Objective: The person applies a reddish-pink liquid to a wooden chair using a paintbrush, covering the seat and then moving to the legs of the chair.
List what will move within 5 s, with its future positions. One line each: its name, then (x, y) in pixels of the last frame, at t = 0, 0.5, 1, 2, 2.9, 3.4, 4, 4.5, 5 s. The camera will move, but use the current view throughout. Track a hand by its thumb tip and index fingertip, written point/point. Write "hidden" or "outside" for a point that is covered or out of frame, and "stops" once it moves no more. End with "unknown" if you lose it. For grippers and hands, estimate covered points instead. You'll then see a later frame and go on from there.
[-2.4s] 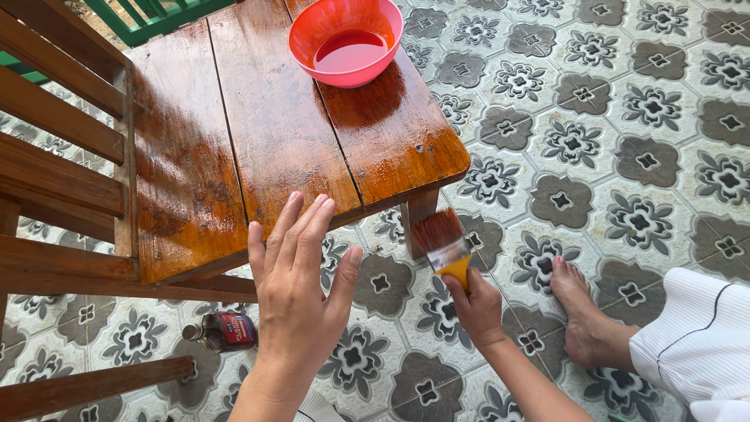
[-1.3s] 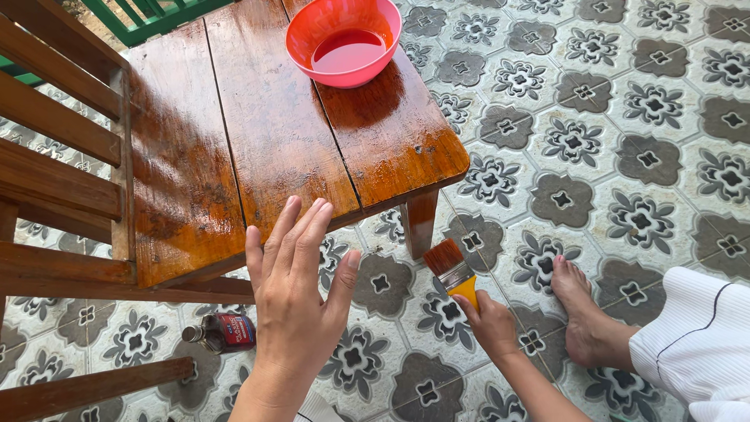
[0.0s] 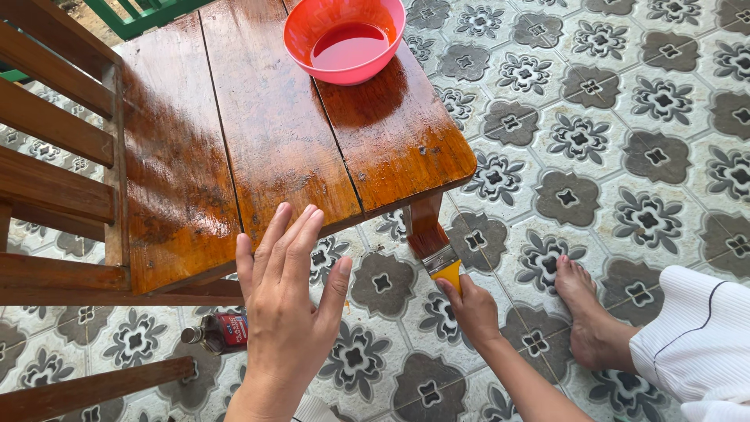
paintbrush with yellow handle: (439, 260) (444, 279) (434, 260) (431, 277) (443, 273) (438, 260) (446, 272) (446, 280) (442, 272)
right hand: (441, 282)/(459, 292) (445, 300)/(464, 305) (435, 281)/(453, 295) (432, 297)/(452, 308) (443, 296)/(461, 304) (438, 280)/(456, 295) (444, 294)/(462, 304) (446, 298)/(462, 313) (441, 291)/(458, 309)

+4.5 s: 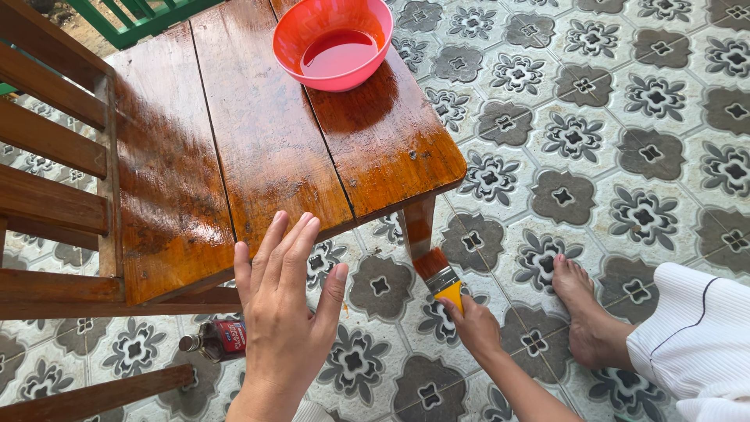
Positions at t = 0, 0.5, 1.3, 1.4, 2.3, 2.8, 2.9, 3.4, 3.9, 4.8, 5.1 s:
paintbrush with yellow handle: (442, 281) (437, 273) (431, 263) (431, 263) (438, 274) (434, 267) (433, 263) (436, 255) (449, 251) (439, 290) (439, 278)
left hand: (344, 271)/(313, 224) (341, 271)/(311, 225) (338, 275)/(306, 229) (339, 276)/(305, 228) (342, 274)/(309, 227) (342, 271)/(310, 225) (341, 273)/(308, 226) (333, 278)/(298, 230) (328, 281)/(292, 235) (335, 289)/(301, 240) (332, 287)/(299, 240)
right hand: (442, 299)/(459, 314) (437, 292)/(454, 310) (431, 284)/(448, 304) (431, 284)/(449, 303) (437, 292)/(456, 309) (433, 286)/(451, 308) (433, 283)/(451, 306) (438, 277)/(459, 299) (459, 271)/(475, 286) (442, 309)/(464, 322) (441, 299)/(459, 307)

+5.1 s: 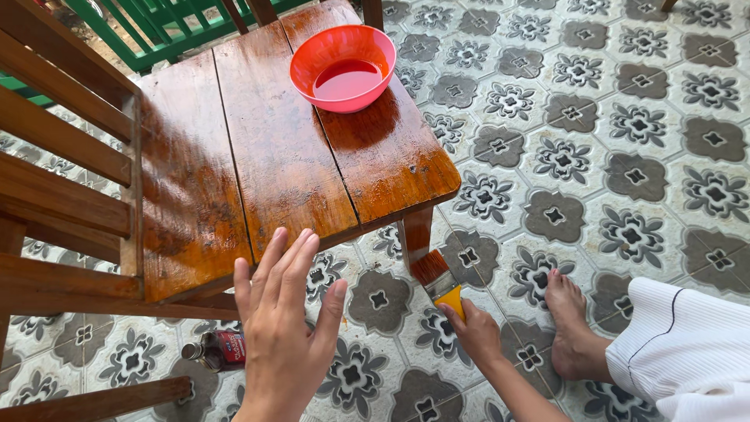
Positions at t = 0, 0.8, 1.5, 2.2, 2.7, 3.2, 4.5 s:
left hand: (343, 285)/(313, 240) (342, 272)/(316, 230) (349, 273)/(322, 229) (345, 271)/(318, 228) (346, 269)/(320, 227) stops

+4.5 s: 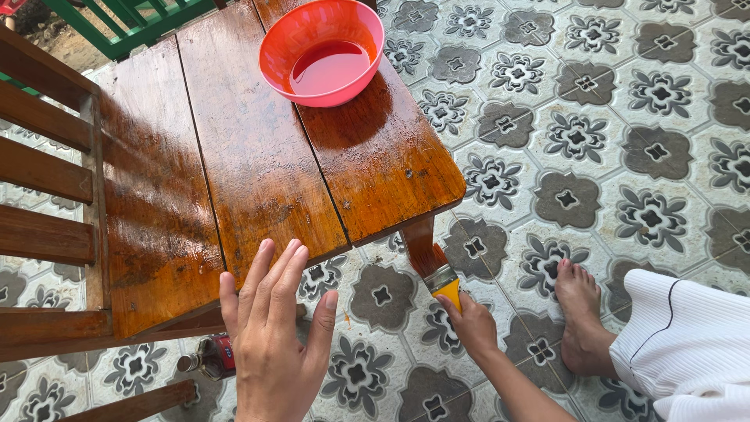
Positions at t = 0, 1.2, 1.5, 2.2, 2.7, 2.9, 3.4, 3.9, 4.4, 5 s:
paintbrush with yellow handle: (439, 279) (431, 279) (437, 294) (436, 277) (440, 289) (436, 280) (431, 273) (447, 287) (433, 284) (430, 273)
left hand: (333, 297)/(301, 253) (339, 299)/(306, 253) (340, 300)/(307, 253) (336, 292)/(307, 248) (345, 289)/(319, 249) (343, 289)/(316, 249) (343, 302)/(315, 255) (346, 312)/(315, 267) (341, 290)/(315, 252) (345, 290)/(319, 251)
right hand: (440, 297)/(456, 310) (429, 300)/(448, 309) (439, 312)/(458, 324) (436, 295)/(453, 306) (440, 304)/(460, 319) (436, 296)/(456, 312) (430, 290)/(451, 311) (449, 304)/(470, 321) (431, 298)/(457, 308) (429, 287)/(454, 307)

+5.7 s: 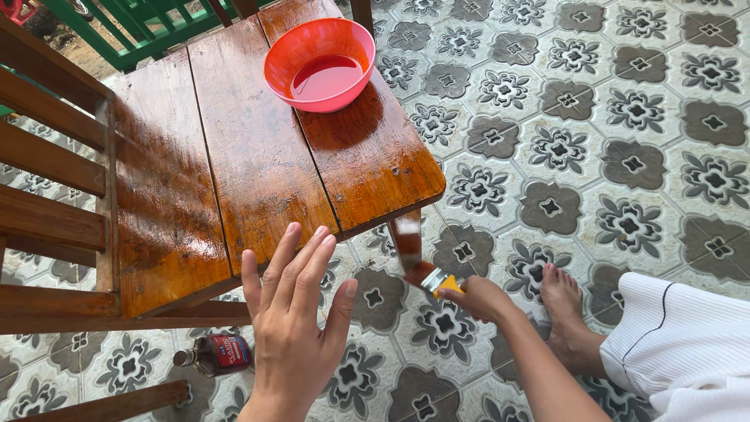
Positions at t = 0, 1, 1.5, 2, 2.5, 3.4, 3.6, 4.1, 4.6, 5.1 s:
paintbrush with yellow handle: (435, 280) (433, 278) (429, 269) (429, 277) (428, 272) (429, 265) (430, 263) (432, 284) (426, 277) (428, 272)
left hand: (353, 283)/(330, 242) (350, 274)/(327, 234) (351, 273)/(330, 233) (346, 275)/(324, 236) (345, 272)/(324, 234) (345, 290)/(321, 248) (343, 292)/(320, 250) (303, 281)/(271, 242) (292, 272)/(261, 238) (259, 277)/(221, 242)
right hand: (439, 291)/(465, 309) (433, 294)/(452, 300) (431, 285)/(451, 297) (432, 293)/(452, 297) (430, 288)/(449, 296) (431, 283)/(451, 299) (434, 281)/(455, 294) (436, 300)/(461, 307) (429, 292)/(449, 296) (431, 287)/(458, 296)

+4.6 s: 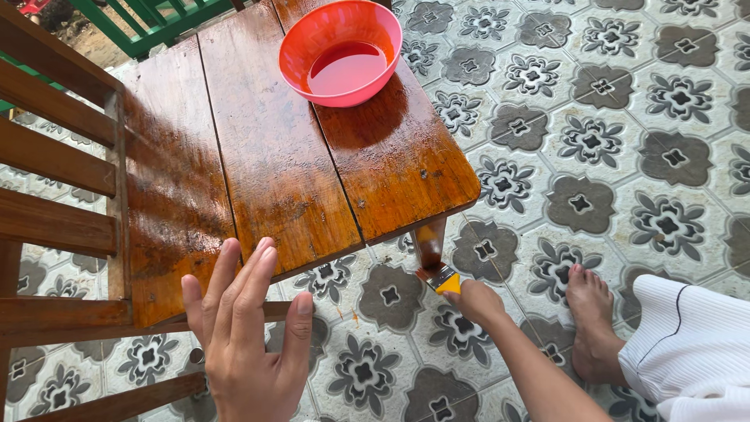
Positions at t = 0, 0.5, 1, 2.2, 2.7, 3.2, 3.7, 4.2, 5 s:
left hand: (304, 295)/(269, 256) (267, 306)/(222, 265) (281, 301)/(242, 261) (274, 321)/(231, 270) (269, 326)/(223, 279) (272, 309)/(235, 264) (276, 304)/(240, 259) (287, 297)/(252, 255) (279, 299)/(245, 257)

